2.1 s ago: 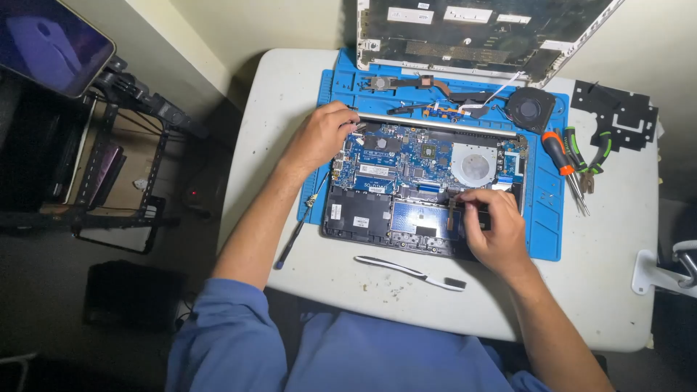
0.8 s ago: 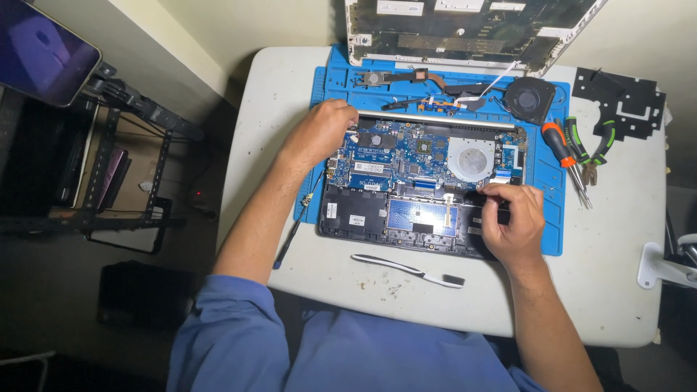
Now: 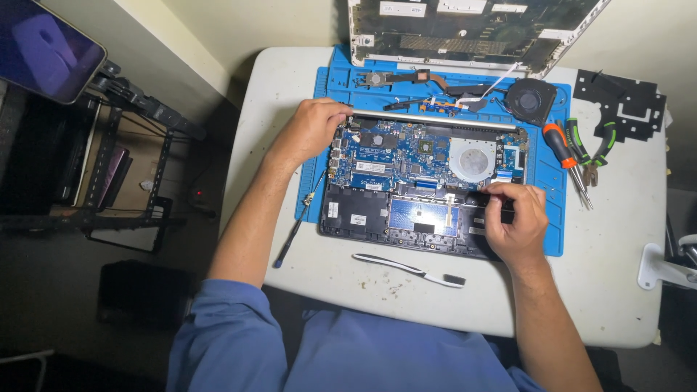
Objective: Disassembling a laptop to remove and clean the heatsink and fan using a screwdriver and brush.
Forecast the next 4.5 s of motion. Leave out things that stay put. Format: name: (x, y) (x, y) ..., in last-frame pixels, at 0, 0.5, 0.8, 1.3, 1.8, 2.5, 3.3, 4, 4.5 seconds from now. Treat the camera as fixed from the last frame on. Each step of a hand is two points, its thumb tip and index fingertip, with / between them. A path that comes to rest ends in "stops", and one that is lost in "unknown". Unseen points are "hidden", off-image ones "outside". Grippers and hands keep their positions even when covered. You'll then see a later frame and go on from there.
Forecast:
left hand: (343, 114)/(353, 111) (324, 162)/(350, 156) (354, 187)/(358, 178) (355, 182)/(356, 173) (350, 187)/(350, 184) (326, 190)/(345, 217) (345, 199)/(348, 214) (353, 199)/(350, 214) (356, 207)/(347, 220)
right hand: (497, 193)/(490, 192) (512, 180)/(518, 176) (512, 176)/(512, 175) (515, 175)/(510, 177) (537, 181)/(518, 204) (551, 198)/(567, 195) (535, 191)/(536, 204) (552, 164)/(517, 184) (455, 80)/(453, 76)

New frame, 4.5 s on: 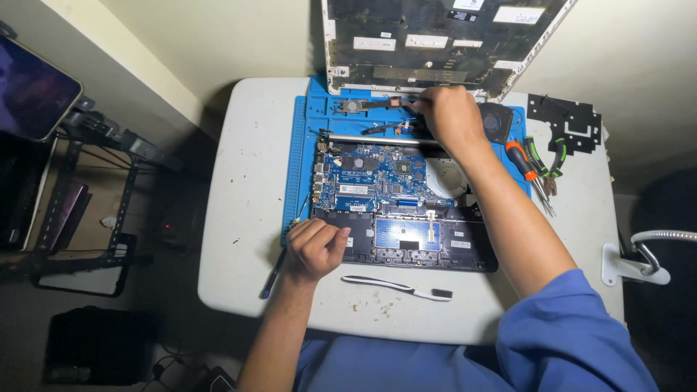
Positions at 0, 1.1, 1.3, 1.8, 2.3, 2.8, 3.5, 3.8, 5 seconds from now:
black and copper heatsink with heat pipe: (404, 103) (424, 84) (461, 95) (476, 139) (493, 136) (497, 146) (494, 149) (493, 158) (471, 158)
white and black toothbrush: (397, 287) (397, 287) (397, 287) (403, 285) (411, 255) (412, 240) (413, 237) (408, 243) (404, 253)
left hand: (346, 229)/(337, 243) (346, 229)/(334, 240) (351, 232)/(340, 237) (386, 280)/(398, 281) (404, 267)/(409, 256) (407, 253)/(412, 244) (407, 250)/(412, 241) (403, 255)/(407, 243) (400, 258)/(402, 254)
right hand: (427, 106)/(424, 103) (429, 94)/(434, 96) (455, 117)/(457, 125) (470, 178)/(462, 177) (484, 160)/(468, 173) (476, 176)/(459, 189) (474, 186)/(456, 198) (474, 184)/(456, 195) (465, 188)/(452, 196)

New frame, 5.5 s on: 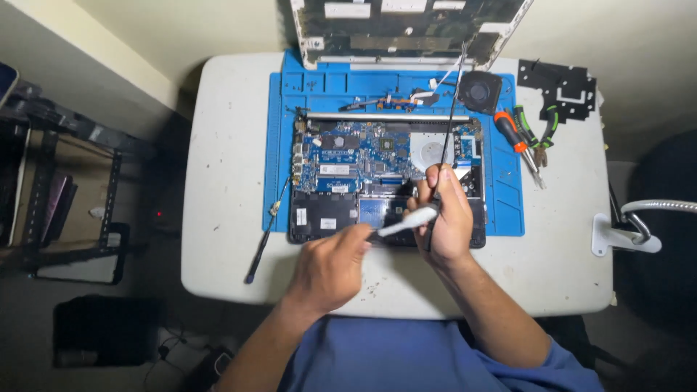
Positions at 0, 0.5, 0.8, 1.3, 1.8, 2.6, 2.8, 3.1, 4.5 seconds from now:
black and copper heatsink with heat pipe: (448, 139) (471, 137) (460, 137) (461, 131) (477, 133) (497, 129) (491, 126) (477, 120) (467, 120)
white and black toothbrush: (376, 234) (358, 211) (356, 209) (389, 226) (380, 223) (369, 211) (396, 234) (402, 232) (394, 221)
left hand: (367, 242)/(372, 241) (346, 224)/(354, 219) (347, 222)/(352, 214) (377, 234)/(381, 228) (369, 233)/(375, 228) (361, 222)/(364, 215) (384, 238)/(389, 233) (390, 237)/(392, 233) (380, 225)/(384, 220)
right hand: (446, 169)/(432, 180) (464, 171)/(449, 183) (455, 172)/(443, 184) (456, 163)/(442, 174) (472, 159)/(457, 170) (489, 156)/(474, 166) (482, 152)/(470, 164) (470, 150)/(460, 165) (460, 153)/(448, 170)

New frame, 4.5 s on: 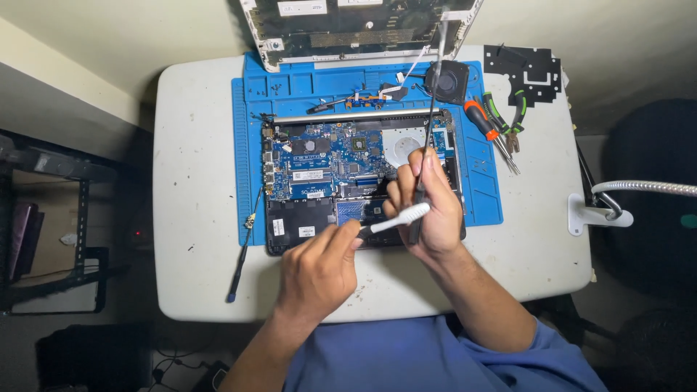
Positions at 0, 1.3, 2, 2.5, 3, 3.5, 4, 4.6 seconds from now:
black and copper heatsink with heat pipe: (429, 122) (470, 116) (448, 106) (435, 108) (430, 105) (428, 103) (435, 108) (450, 107)
white and black toothbrush: (368, 231) (345, 234) (350, 224) (353, 220) (354, 214) (357, 209) (352, 218) (320, 230)
left hand: (353, 236)/(357, 230) (333, 249)/(340, 240) (340, 238)/(349, 231) (344, 235)/(348, 225) (347, 225)/(351, 216) (350, 221)/(355, 210) (345, 231)/(349, 221) (316, 243)/(328, 241)
right hand: (426, 156)/(416, 175) (402, 174)/(405, 155) (402, 167)/(396, 155) (399, 165)/(391, 153) (404, 164)/(391, 151) (402, 165)/(389, 152) (407, 164)/(394, 150) (407, 203)/(395, 195)

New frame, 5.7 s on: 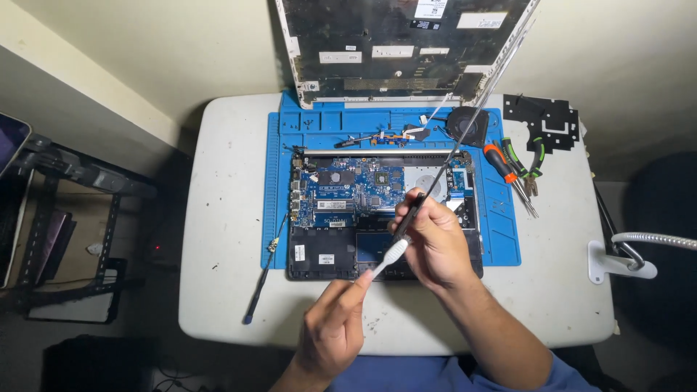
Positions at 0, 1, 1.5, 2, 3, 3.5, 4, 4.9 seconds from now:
black and copper heatsink with heat pipe: (460, 142) (426, 133) (413, 137) (434, 130) (432, 136) (441, 136) (421, 138) (405, 129)
white and black toothbrush: (370, 278) (376, 249) (371, 245) (375, 250) (374, 246) (375, 254) (376, 245) (373, 243)
left hand: (356, 293)/(369, 275) (369, 268)/(376, 251) (366, 266)/(372, 257) (368, 270)/(376, 253) (367, 268)/(374, 246) (366, 274)/(375, 252) (368, 264)/(376, 250) (368, 266)/(374, 246)
right hand: (419, 207)/(408, 199) (410, 205)/(397, 190) (403, 206)/(390, 205) (417, 194)/(408, 182) (415, 197)/(406, 181) (423, 190)/(415, 173) (407, 205)/(395, 190) (400, 197)/(391, 178)

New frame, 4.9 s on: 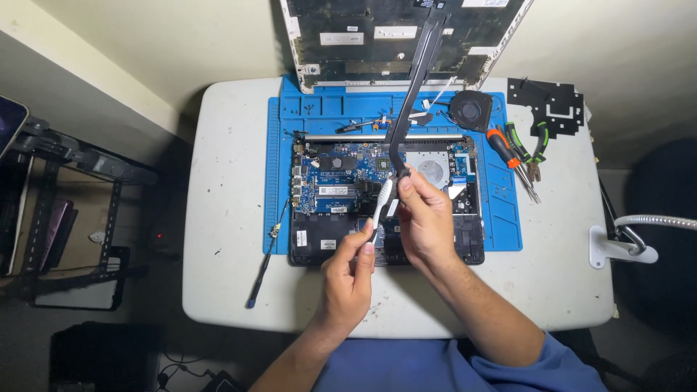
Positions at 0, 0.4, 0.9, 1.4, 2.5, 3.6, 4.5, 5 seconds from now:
black and copper heatsink with heat pipe: (406, 111) (372, 131) (349, 152) (336, 185) (379, 151) (437, 124) (446, 132) (455, 132)
white and black toothbrush: (374, 225) (345, 220) (337, 220) (285, 185) (340, 210) (369, 239) (382, 225) (381, 232)
left hand: (369, 248)/(375, 229) (328, 235)/(347, 222) (321, 233)/(341, 220) (271, 202)/(290, 183) (320, 229)/(342, 214) (360, 254)/(369, 235) (375, 245)/(382, 225) (373, 251)/(382, 230)
right hand: (401, 179)/(392, 161) (393, 194)/(387, 177) (386, 209)/(382, 192) (390, 221)/(382, 206) (401, 207)/(402, 185) (431, 188)/(396, 163) (418, 179)/(408, 165) (426, 175)/(423, 158)

